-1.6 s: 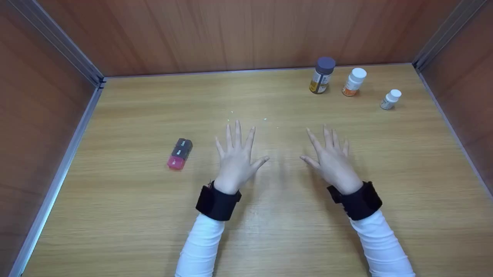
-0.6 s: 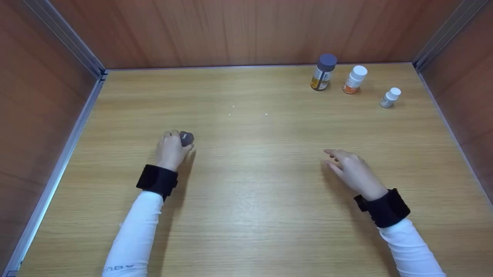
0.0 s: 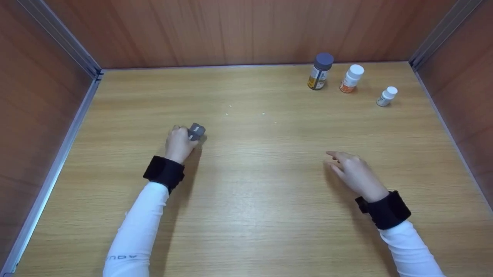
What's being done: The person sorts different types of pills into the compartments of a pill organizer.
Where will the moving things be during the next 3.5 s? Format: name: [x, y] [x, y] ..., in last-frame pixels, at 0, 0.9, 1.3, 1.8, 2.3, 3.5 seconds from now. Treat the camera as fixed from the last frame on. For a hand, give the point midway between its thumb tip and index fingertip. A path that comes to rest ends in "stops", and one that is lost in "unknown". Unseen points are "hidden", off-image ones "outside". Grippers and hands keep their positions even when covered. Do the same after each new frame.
pink and gray pill organizer: [191, 136] [264, 140] [266, 142] stops
left hand: [190, 138] [262, 141] [265, 144] stops
right hand: [325, 159] [319, 161] [316, 160] [293, 146] [271, 143] [270, 123]

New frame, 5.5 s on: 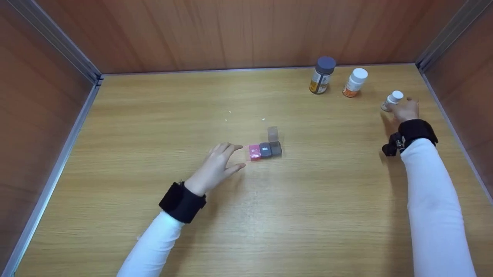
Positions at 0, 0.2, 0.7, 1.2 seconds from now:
left hand: [240, 157] [235, 163] [234, 174] unknown

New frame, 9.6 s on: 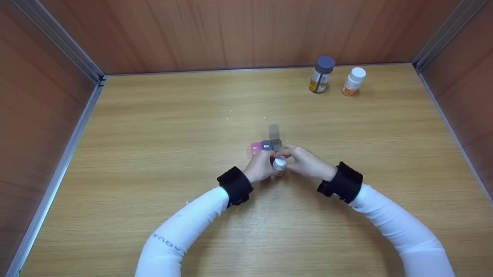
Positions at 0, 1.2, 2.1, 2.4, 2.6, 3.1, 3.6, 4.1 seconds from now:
small white bottle cap: [280, 162] [280, 162] [280, 160] [281, 160] [280, 162] [280, 163] [298, 146] [309, 146]
right hand: [275, 163] [274, 163] [274, 161] [274, 162] [274, 163] [274, 163] [293, 147] [305, 144]

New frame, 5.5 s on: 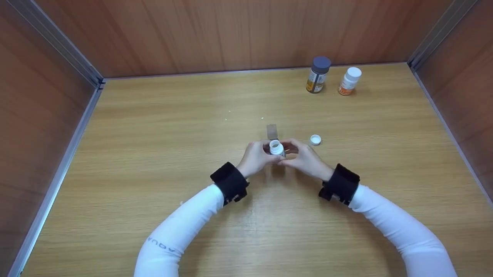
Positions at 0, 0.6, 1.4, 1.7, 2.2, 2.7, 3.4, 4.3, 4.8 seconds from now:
small white pill bottle: [277, 149] [286, 141] [286, 141] [285, 140] [283, 141] [283, 139] stops
left hand: [278, 153] [266, 145] [258, 151] stops
right hand: [276, 154] [283, 144] [283, 142] [283, 140] [281, 139] [279, 137] stops

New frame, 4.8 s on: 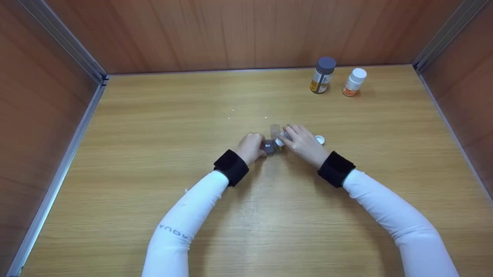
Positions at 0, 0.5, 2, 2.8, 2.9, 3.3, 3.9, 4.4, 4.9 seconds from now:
small white pill bottle: [283, 139] [289, 138] [278, 161] [279, 164] stops
small white bottle cap: [320, 140] [320, 140] [320, 140] [316, 141] [316, 142] [300, 144] [286, 164] [285, 167] [281, 162]
left hand: [261, 151] [261, 151] [274, 161] [276, 165] [277, 166] [276, 170] [279, 168] stops
right hand: [280, 136] [287, 137] [272, 162] [309, 141] [309, 141] [296, 145] [282, 164] [280, 168] [276, 163]

